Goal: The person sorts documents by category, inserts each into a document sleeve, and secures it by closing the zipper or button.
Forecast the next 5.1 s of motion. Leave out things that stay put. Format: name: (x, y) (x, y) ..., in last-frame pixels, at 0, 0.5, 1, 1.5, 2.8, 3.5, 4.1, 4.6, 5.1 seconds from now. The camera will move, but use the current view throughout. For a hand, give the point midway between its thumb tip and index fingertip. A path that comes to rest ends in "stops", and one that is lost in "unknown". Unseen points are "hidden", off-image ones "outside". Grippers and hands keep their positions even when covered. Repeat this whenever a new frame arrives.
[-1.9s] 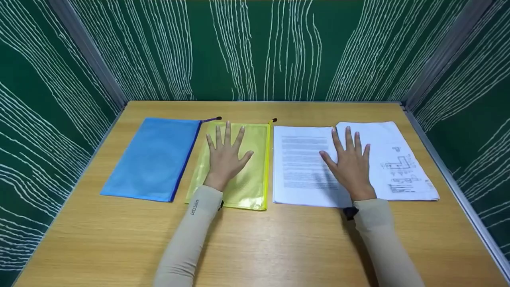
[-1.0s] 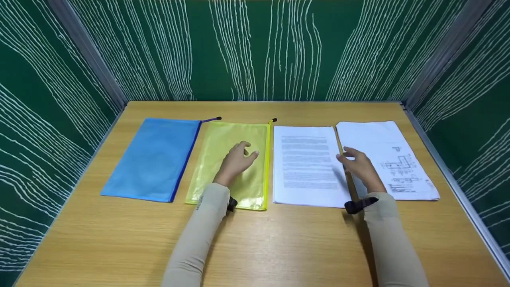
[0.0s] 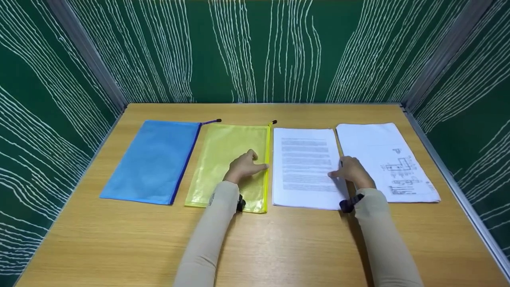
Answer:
stack of printed text pages: (308, 167) (308, 169) (307, 169) (304, 169) (308, 160) (308, 162) (304, 161) (302, 160) (298, 163)
right hand: (345, 167) (345, 166) (346, 163) (347, 162) (351, 156) (350, 157) (347, 156) (345, 156) (341, 157)

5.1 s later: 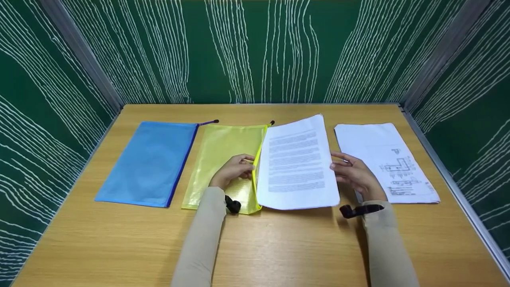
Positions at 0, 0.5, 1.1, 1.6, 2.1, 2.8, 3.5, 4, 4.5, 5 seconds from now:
stack of printed text pages: (296, 164) (297, 162) (293, 163) (286, 165) (278, 166) (271, 166) (266, 167) (266, 167) (261, 167) (256, 168)
right hand: (339, 158) (340, 155) (335, 157) (328, 158) (321, 160) (311, 162) (306, 163) (306, 162) (303, 162) (298, 162)

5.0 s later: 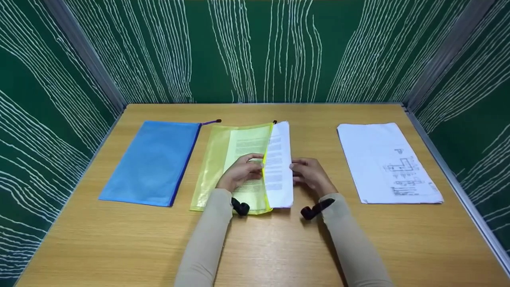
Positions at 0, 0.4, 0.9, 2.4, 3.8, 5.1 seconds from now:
stack of printed text pages: (259, 167) (254, 167) (250, 168) (243, 168) stops
right hand: (300, 161) (296, 162) (292, 162) (284, 163) (288, 164) (304, 152)

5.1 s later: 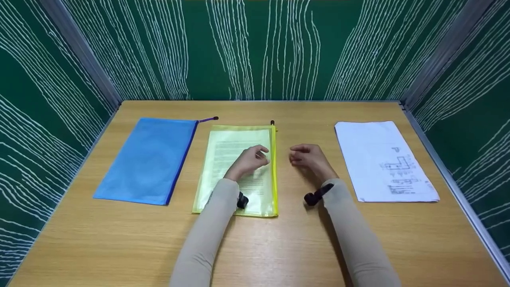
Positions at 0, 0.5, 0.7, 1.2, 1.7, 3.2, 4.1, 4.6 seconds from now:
left hand: (279, 155) (276, 141) (276, 139) (274, 145) unknown
right hand: (301, 150) (303, 140) (301, 136) (295, 130) (287, 126) (289, 128) (300, 131) (298, 136)

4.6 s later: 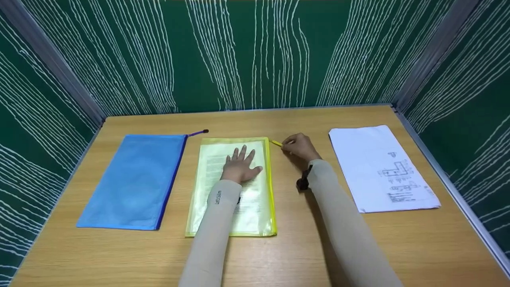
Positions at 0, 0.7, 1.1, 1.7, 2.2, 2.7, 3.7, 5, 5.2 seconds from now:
right hand: (292, 145) (293, 147) (293, 148) (293, 150) (293, 153) (294, 156) (296, 162) (298, 168) (299, 170)

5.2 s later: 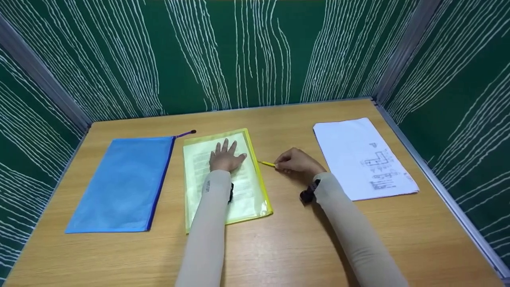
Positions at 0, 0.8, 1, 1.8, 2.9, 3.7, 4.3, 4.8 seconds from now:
right hand: (286, 164) (290, 174) (291, 176) (296, 187) (302, 198) (309, 204) stops

